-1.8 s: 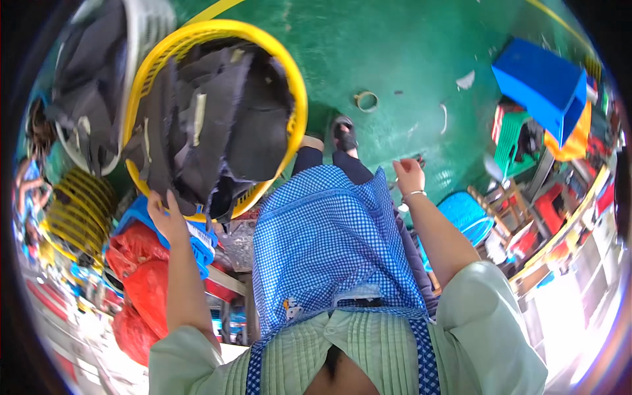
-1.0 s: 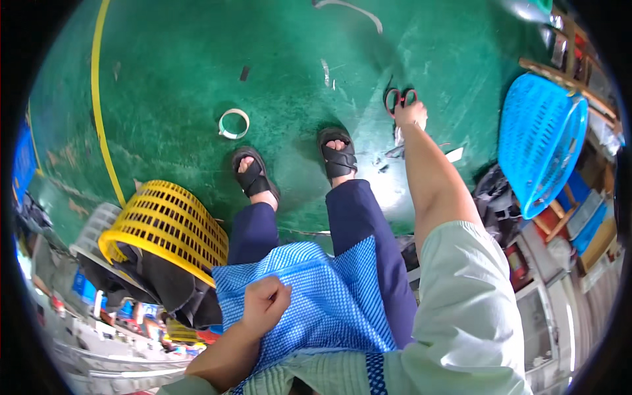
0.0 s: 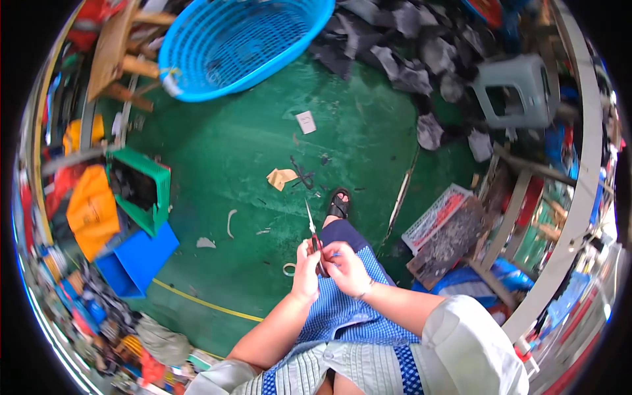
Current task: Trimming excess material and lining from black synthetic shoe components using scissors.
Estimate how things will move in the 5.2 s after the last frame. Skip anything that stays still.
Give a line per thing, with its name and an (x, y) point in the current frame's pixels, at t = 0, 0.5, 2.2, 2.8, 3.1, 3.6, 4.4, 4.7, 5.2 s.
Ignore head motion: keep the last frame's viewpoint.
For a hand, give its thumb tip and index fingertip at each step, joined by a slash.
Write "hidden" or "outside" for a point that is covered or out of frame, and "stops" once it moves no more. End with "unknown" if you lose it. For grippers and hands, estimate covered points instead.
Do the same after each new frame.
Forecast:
red and black scissors: (315, 240) (399, 175) hidden hidden hidden hidden (449, 105) (459, 54) (523, 57)
long string of black fur-lined shoe pieces: (395, 44) (395, 44) (450, 144) (421, 195) (413, 192) (445, 191) outside outside (393, 14)
left hand: (314, 252)/(316, 241) (360, 167)/(353, 150) (377, 114)/(349, 136) (349, 130)/(338, 129) (362, 104)/(349, 109) (462, 152)/(460, 163) unknown
right hand: (326, 267)/(325, 253) (392, 180)/(393, 185) (428, 339)/(424, 327) (395, 349)/(391, 346) (400, 312)/(397, 312) (427, 304)/(424, 308) (471, 93)/(475, 98) (470, 44)/(476, 58) (527, 64)/(532, 61)

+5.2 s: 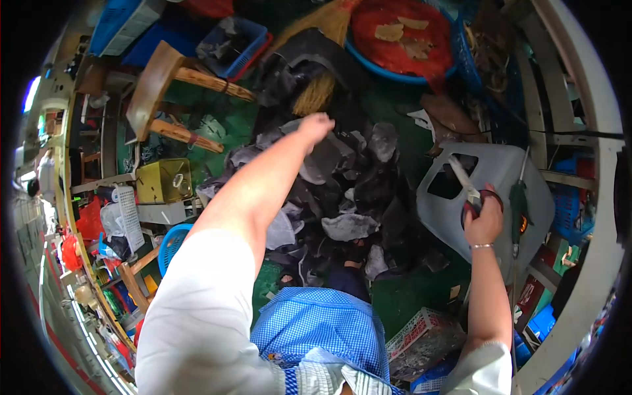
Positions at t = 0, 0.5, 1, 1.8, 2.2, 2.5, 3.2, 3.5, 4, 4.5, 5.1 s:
red and black scissors: (471, 192) (491, 216) (486, 196) outside outside outside (350, 390) (361, 376) (332, 362) (333, 352) (332, 363)
chain of black shoe uppers: (301, 69) (301, 69) (370, 190) (283, 380) outside outside (317, 356) (317, 343) (322, 331) (311, 328) (320, 345)
left hand: (339, 122)/(335, 120) (355, 71)/(346, 71) (408, 266)/(408, 254) outside outside outside (299, 368)/(305, 365) (317, 353)/(323, 349) (316, 350)/(322, 346) (307, 349)/(314, 345) (317, 363)/(322, 357)
right hand: (477, 208)/(489, 196) (486, 208)/(500, 194) (481, 203)/(494, 189) outside outside outside (346, 394)/(353, 393) (355, 375)/(356, 376) (332, 363)/(324, 365) (332, 352)/(327, 354) (331, 366)/(336, 365)

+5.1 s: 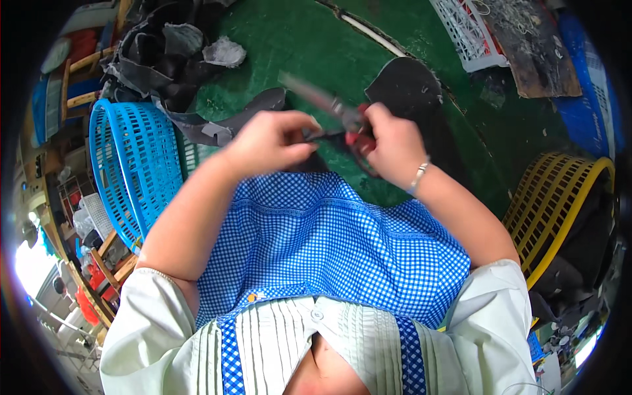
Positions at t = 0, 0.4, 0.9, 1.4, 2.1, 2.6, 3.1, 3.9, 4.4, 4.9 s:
red and black scissors: (348, 120) (502, 150) (390, 156) (372, 148) (361, 127) (275, 60) (499, 176) (416, 122) (369, 137) (362, 126)
chain of black shoe uppers: (316, 140) (349, 112) (323, 138) (259, 129) (244, 129) (263, 124) (333, 124) (309, 129) (299, 134) (302, 129)
left hand: (306, 156)/(309, 131) (321, 122)/(324, 108) (320, 138)/(324, 125) (307, 135)/(310, 132) (298, 146)/(300, 140) (242, 144)/(257, 96) (286, 124)/(296, 107) (282, 133)/(296, 116) (281, 139)/(295, 124) (278, 132)/(292, 125)
right hand: (366, 140)/(367, 115) (495, 154)/(503, 148) (385, 158)/(387, 186) (369, 144)/(374, 176) (347, 135)/(370, 155) (324, 91)/(307, 46) (483, 186)/(490, 185) (402, 120)/(405, 151) (354, 132)/(376, 163) (350, 122)/(369, 157)

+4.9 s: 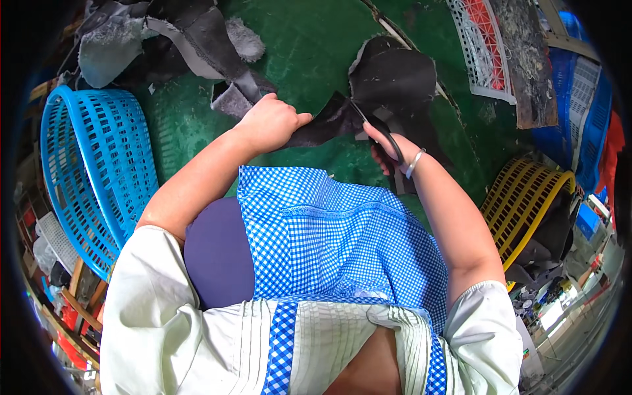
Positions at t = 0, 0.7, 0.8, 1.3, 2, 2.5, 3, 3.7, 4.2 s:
red and black scissors: (375, 128) (321, 116) (357, 88) (474, 159) (380, 154) (404, 83) (472, 162) (382, 137) (529, 116)
chain of black shoe uppers: (316, 126) (257, 106) (327, 140) (334, 114) (318, 126) (346, 115) (338, 100) (244, 83) (329, 9)
left hand: (291, 128)/(304, 121) (319, 150)/(322, 136) (306, 134)/(313, 113) (330, 109)/(331, 99) (314, 120)/(312, 113) (321, 111)/(333, 83) (338, 109)/(340, 90) (324, 117)/(324, 97) (264, 22)/outside
right hand: (365, 123)/(378, 156) (339, 141)/(342, 114) (364, 127)/(374, 101) (465, 173)/(470, 172) (388, 141)/(373, 176) (406, 117)/(418, 109) (456, 167)/(470, 165) (373, 136)/(369, 171) (502, 92)/(524, 85)

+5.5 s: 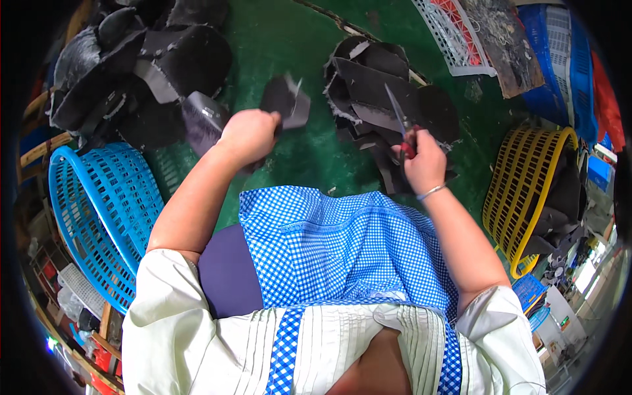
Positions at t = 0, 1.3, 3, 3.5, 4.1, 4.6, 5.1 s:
red and black scissors: (406, 131) (439, 179) (388, 214) (389, 194) (473, 212) (391, 198) (429, 177)
chain of black shoe uppers: (222, 123) (262, 92) (309, 154) (351, 154) (352, 148) (335, 135) (386, 163)
black fur-lined shoe upper: hidden (456, 102) (439, 152) stops
left hand: (272, 140)/(269, 131) (313, 69)/(314, 38) (339, 169)/(337, 162) (351, 187)/(352, 178) (336, 172)/(337, 162) (336, 177)/(337, 169) (371, 214)/(384, 191)
right hand: (396, 149)/(409, 135) (447, 179)/(448, 173) (400, 210)/(383, 233) (379, 172)/(367, 185) (478, 193)/(471, 199) (392, 192)/(381, 221) (399, 178)/(398, 179)

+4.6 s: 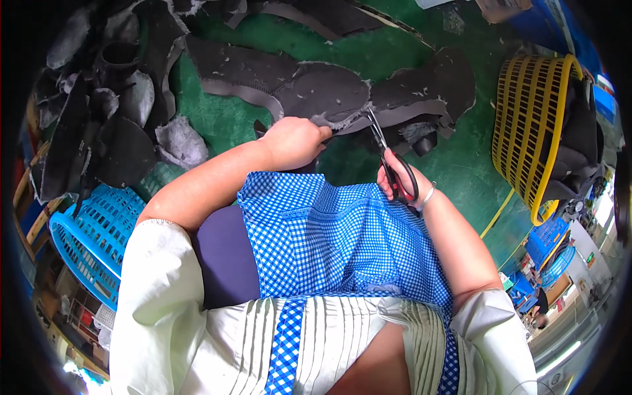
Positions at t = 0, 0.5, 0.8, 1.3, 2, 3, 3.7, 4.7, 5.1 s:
red and black scissors: (387, 156) (422, 126) (520, 135) (428, 143) (397, 150) (498, 126) (454, 130) (277, 110) (366, 78)
long string of black fur-lined shoe pieces: (104, 109) (104, 109) (104, 109) (104, 109) (104, 109) (104, 109) (104, 109) (186, 148) (139, 174)
chain of black shoe uppers: (306, 104) (365, 123) (321, 97) (333, 136) (305, 124) hidden hidden hidden hidden
black boot-shaped fabric piece: hidden hidden (467, 66) (418, 86) (418, 86) hidden hidden hidden hidden
black boot-shaped fabric piece: hidden hidden hidden hidden hidden (439, 67) (415, 66) hidden hidden
left hand: (319, 148)/(319, 139) (361, 185)/(370, 155) (293, 136)/(302, 109) (325, 130)/(336, 114) (323, 117)/(330, 116) (245, 120)/(231, 109) (191, 80)/(189, 66) (262, 189)/(263, 183) (198, 163)/(156, 118)
right hand: (387, 149)/(382, 183) (386, 135)/(385, 136) (492, 109)/(501, 104) (431, 153)/(418, 176) (390, 157)/(401, 174) (488, 94)/(487, 94) (437, 118)/(437, 131) (241, 133)/(252, 138) (294, 117)/(300, 75)

